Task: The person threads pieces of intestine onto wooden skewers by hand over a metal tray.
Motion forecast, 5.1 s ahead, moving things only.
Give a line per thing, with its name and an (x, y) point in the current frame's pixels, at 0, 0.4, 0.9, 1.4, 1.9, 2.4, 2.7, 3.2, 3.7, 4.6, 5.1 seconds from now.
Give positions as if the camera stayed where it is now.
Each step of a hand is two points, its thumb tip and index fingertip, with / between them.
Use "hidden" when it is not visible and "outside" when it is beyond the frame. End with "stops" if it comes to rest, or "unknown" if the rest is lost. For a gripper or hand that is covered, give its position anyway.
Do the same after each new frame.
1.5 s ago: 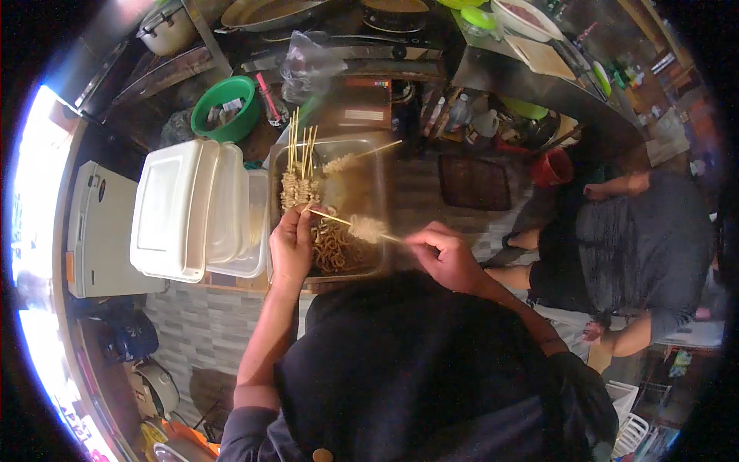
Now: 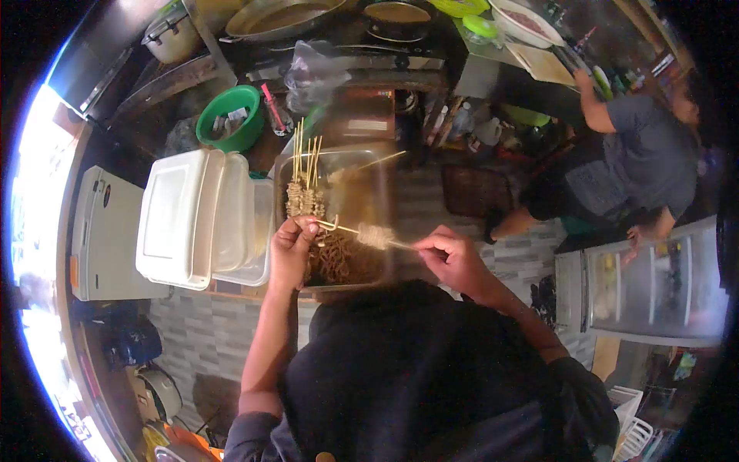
strand of intestine: (324, 223) (325, 229) (323, 235) (324, 232) (326, 225) (328, 224) (325, 227) (322, 227) (328, 239) (329, 232) (329, 227)
left hand: (316, 227)/(317, 222) (312, 229)/(313, 222) (312, 234)/(309, 228) (310, 234)/(306, 231) (317, 230)/(315, 224) (315, 235)/(299, 212) (309, 229)/(290, 204) (302, 224)/(285, 202) (308, 234)/(302, 202) (309, 233)/(302, 210) (309, 228)/(295, 207)

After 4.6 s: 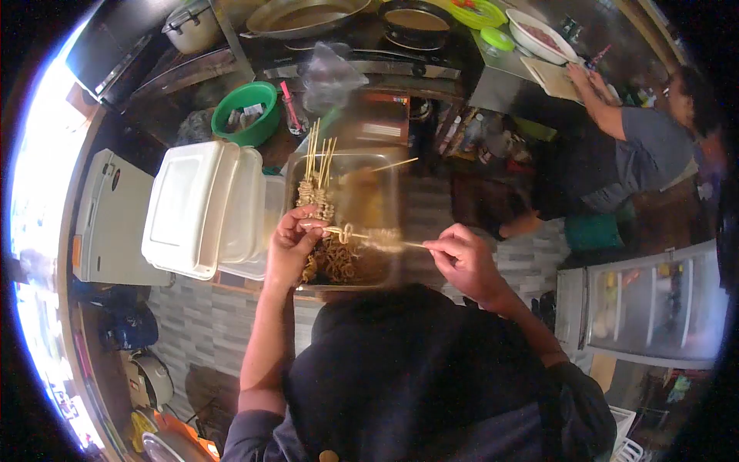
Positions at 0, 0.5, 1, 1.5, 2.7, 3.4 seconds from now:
wooden skewer with threaded intestine: (380, 239) (381, 235) (382, 235) (378, 234) (361, 239) (365, 246)
left hand: (320, 232)/(314, 208) (320, 227)/(308, 204) (321, 225)/(307, 204) (322, 228)/(295, 205) (338, 234)/(324, 220) (359, 235)/(339, 208)
right hand: (434, 251)/(429, 245) (434, 249)/(429, 241) (436, 247)/(430, 239) (431, 251)/(425, 244) (411, 257)/(407, 250) (408, 271)/(404, 262)

